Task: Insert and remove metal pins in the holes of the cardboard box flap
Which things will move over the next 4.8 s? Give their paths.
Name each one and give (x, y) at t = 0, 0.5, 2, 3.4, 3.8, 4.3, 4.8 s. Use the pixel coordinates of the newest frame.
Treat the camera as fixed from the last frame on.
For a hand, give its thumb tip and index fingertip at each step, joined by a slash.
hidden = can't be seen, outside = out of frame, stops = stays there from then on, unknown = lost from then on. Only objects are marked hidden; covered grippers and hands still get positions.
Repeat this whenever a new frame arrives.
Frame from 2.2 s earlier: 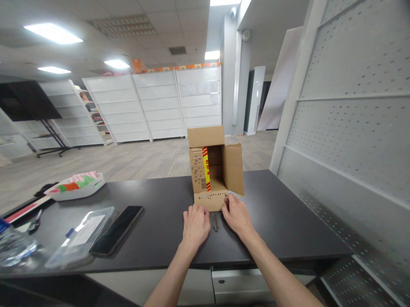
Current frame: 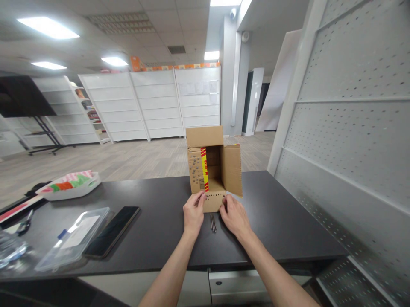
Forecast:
thin metal pin: (211, 223) (211, 223) (211, 223) (204, 218) (202, 203) (206, 195) (207, 195)
left hand: (205, 195)/(206, 192) (207, 198)/(208, 194) (205, 201)/(208, 201) (195, 223)/(195, 219) (203, 202)/(204, 202) (205, 195)/(207, 194) (206, 196)/(209, 194)

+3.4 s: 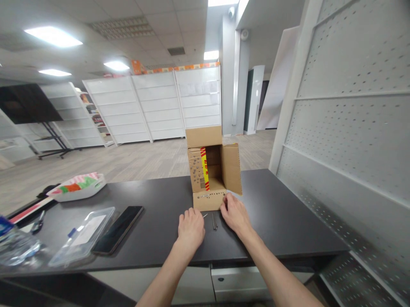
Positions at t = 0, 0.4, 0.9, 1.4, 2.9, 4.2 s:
thin metal pin: (205, 216) (203, 201) (206, 193) (207, 194) (208, 196) hidden
left hand: (196, 221)/(197, 218) (203, 201)/(205, 201) (205, 193)/(208, 192) (206, 195)/(210, 193) (210, 202)/(211, 195) (207, 219)/(207, 219)

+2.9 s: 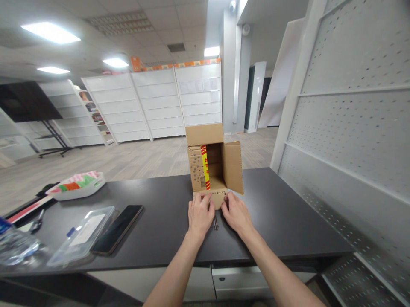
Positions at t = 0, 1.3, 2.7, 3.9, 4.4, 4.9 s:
thin metal pin: (215, 222) (214, 222) (207, 192) (210, 194) stops
left hand: (211, 202)/(212, 195) (208, 219)/(208, 218) (208, 192)/(210, 191) (213, 193)/(214, 192) stops

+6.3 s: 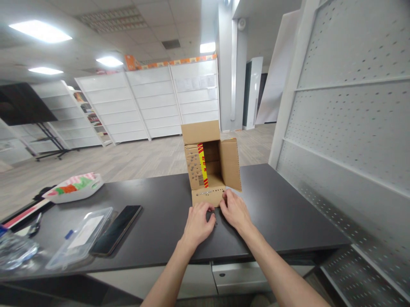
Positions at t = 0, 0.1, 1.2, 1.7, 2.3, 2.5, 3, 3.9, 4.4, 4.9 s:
thin metal pin: (213, 217) (213, 217) (210, 215) hidden hidden hidden (203, 206) (205, 195) (206, 190) (210, 192)
left hand: (211, 215)/(214, 213) (211, 216)/(214, 213) (209, 215)/(212, 214) (203, 212)/(202, 211) (203, 211)/(201, 211) (203, 211)/(201, 211) (205, 205)/(207, 206) (204, 194)/(205, 193) (209, 189)/(211, 188) (213, 193)/(213, 187)

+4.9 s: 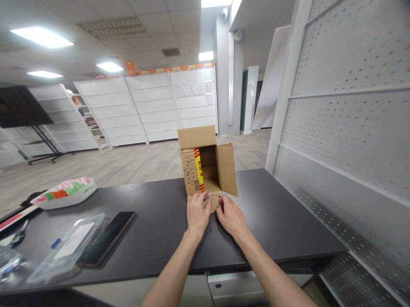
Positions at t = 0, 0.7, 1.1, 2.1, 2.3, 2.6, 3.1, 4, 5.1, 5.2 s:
thin metal pin: (210, 224) (211, 222) (211, 220) (206, 206) (208, 196) (209, 194) (209, 195) (213, 196) (213, 198) hidden
left hand: (209, 198)/(210, 192) (208, 202)/(210, 197) (210, 213)/(207, 214) (201, 205)/(203, 206) (204, 197)/(207, 197) (207, 195)/(210, 193) (207, 195)/(210, 193) (212, 205)/(214, 194) (211, 210)/(215, 199) (210, 210)/(214, 198)

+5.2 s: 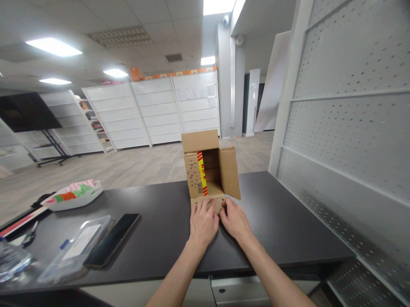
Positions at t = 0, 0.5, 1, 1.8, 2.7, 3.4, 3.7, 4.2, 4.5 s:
left hand: (213, 213)/(217, 201) (201, 215)/(205, 203) (188, 212)/(191, 202) (191, 207)/(190, 209) stops
right hand: (224, 208)/(223, 208) (224, 208)/(223, 208) (225, 208)/(223, 209) (219, 211)/(215, 200) (213, 212)/(212, 199) (213, 208)/(212, 203) (216, 202)/(215, 200) stops

